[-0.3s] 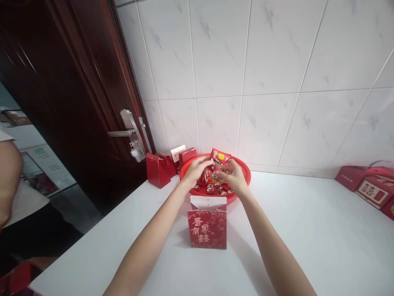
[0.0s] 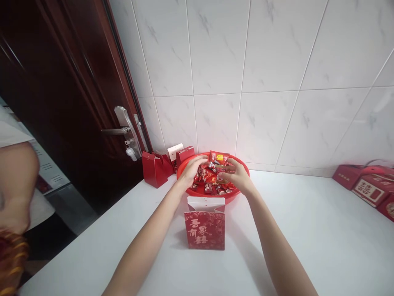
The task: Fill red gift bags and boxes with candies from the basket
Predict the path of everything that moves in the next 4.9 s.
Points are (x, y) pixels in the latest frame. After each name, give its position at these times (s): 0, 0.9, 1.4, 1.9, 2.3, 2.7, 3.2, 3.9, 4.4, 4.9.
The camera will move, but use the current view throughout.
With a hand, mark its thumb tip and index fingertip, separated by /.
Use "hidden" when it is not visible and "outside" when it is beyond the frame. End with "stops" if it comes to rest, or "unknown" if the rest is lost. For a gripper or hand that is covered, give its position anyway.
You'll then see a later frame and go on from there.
bunch of candies with a red and yellow snack packet: (218, 162) (228, 160) (240, 150) (242, 149) (236, 153) (223, 172) (206, 182) (210, 194) (205, 205) hidden
small orange-red wrapped candy: hidden hidden hidden hidden (209, 157) (192, 181) (188, 196) (193, 197) stops
right hand: (218, 174)/(221, 162) (229, 169)/(230, 160) (240, 156)/(243, 149) (242, 155)/(245, 149) (240, 156)/(240, 152) (233, 174)/(226, 166) (216, 188)/(212, 181) (226, 195)/(215, 196) (222, 203)/(213, 213) (219, 192)/(212, 201)

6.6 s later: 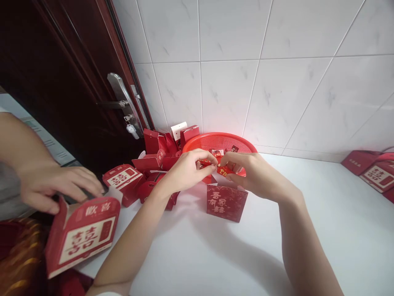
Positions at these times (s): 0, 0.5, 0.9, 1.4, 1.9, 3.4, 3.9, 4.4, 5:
red floral gift bag: (226, 201) (226, 201) (232, 203) (233, 200) (241, 203) (372, 177) outside outside outside
red gift box with rounded ends and cord handles: (152, 189) (152, 189) (152, 189) (152, 189) (152, 189) (152, 189) (152, 189) (176, 197) (238, 211)
left hand: (217, 166)/(220, 166) (221, 192)/(226, 179) (221, 194)/(230, 178) (225, 184)/(230, 173) (230, 173)/(235, 166) (226, 165)/(228, 164) (194, 158)/(194, 157) (177, 177)/(181, 176) (236, 185)/(240, 191)
right hand: (226, 172)/(223, 174) (237, 169)/(229, 158) (244, 196)/(234, 164) (242, 186)/(236, 183) (253, 176)/(245, 165) outside unknown

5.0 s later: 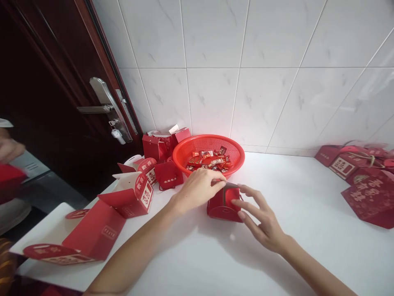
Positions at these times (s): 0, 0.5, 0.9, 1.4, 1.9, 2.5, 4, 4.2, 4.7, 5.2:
red gift box with rounded ends and cord handles: (224, 203) (227, 203) (226, 205) (227, 207) (233, 208) (225, 205) (225, 209) stops
left hand: (224, 181)/(227, 187) (230, 195)/(229, 180) (224, 190)/(230, 177) (234, 199)/(229, 175) (240, 201)/(228, 170) (209, 189)/(213, 195) (221, 150)/(219, 152) (216, 153)/(215, 153) (215, 164)/(211, 160) (217, 176)/(225, 170)
right hand: (243, 210)/(233, 201) (232, 222)/(222, 204) (232, 227)/(224, 211) (232, 230)/(227, 208) (244, 210)/(241, 205) (252, 204)/(248, 207) (250, 193)/(244, 191) (246, 197)/(239, 195) stops

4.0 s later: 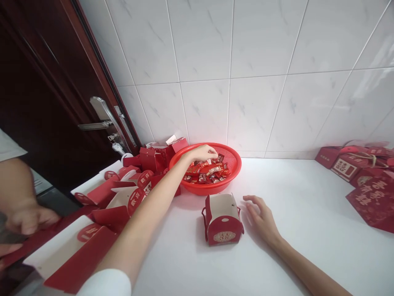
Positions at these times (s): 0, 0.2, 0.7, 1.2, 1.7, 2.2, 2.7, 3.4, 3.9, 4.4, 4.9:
handful of red and silver wrapped candies: hidden hidden hidden hidden hidden hidden (217, 149) (226, 150) (220, 154) (220, 156) (225, 153)
left hand: (217, 158)/(216, 161) (214, 161)/(213, 161) (213, 172)/(209, 168) (215, 185)/(224, 178) (219, 163)/(218, 163) (222, 155)/(222, 154) (223, 147)/(218, 151) (214, 146)/(214, 152) (209, 146)/(211, 150) (203, 167)/(203, 164) (203, 167)/(203, 164)
right hand: (249, 202)/(243, 200) (245, 206)/(239, 204) (245, 207)/(238, 207) (245, 208)/(238, 207) (245, 208)/(238, 208) (247, 190)/(241, 191) (219, 151)/(219, 144) (223, 148)/(224, 149) (217, 152)/(220, 154) (217, 153)/(222, 154) (221, 150)/(223, 150)

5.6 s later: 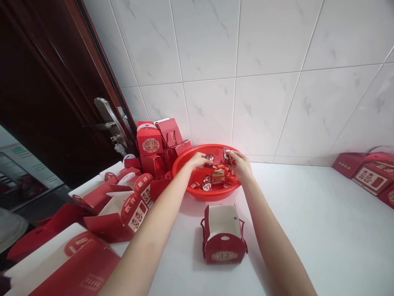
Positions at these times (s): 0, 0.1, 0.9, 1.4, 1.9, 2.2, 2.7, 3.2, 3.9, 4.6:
handful of red and silver wrapped candies: (228, 158) (228, 157) (227, 158) (224, 159) (223, 160) (222, 160) (225, 158) (227, 157) (236, 163) (231, 191)
red and gold wrapped candy: hidden hidden hidden hidden hidden hidden (215, 162) (210, 149) (218, 203) (224, 221)
left hand: (215, 165)/(211, 163) (217, 162)/(213, 161) (217, 164)/(221, 161) (213, 162)/(221, 155) (206, 175)/(210, 169) (201, 195)/(204, 188) (218, 165)/(219, 163) (216, 152)/(214, 146) (223, 208)/(232, 202) (213, 223)/(217, 221)
right hand: (227, 150)/(228, 152) (227, 150)/(228, 152) (226, 151)/(227, 153) (222, 154)/(225, 156) (224, 154)/(228, 155) (225, 154)/(227, 155) (227, 151)/(229, 154) (228, 149)/(229, 152) (237, 156)/(231, 151) (222, 205)/(214, 201)

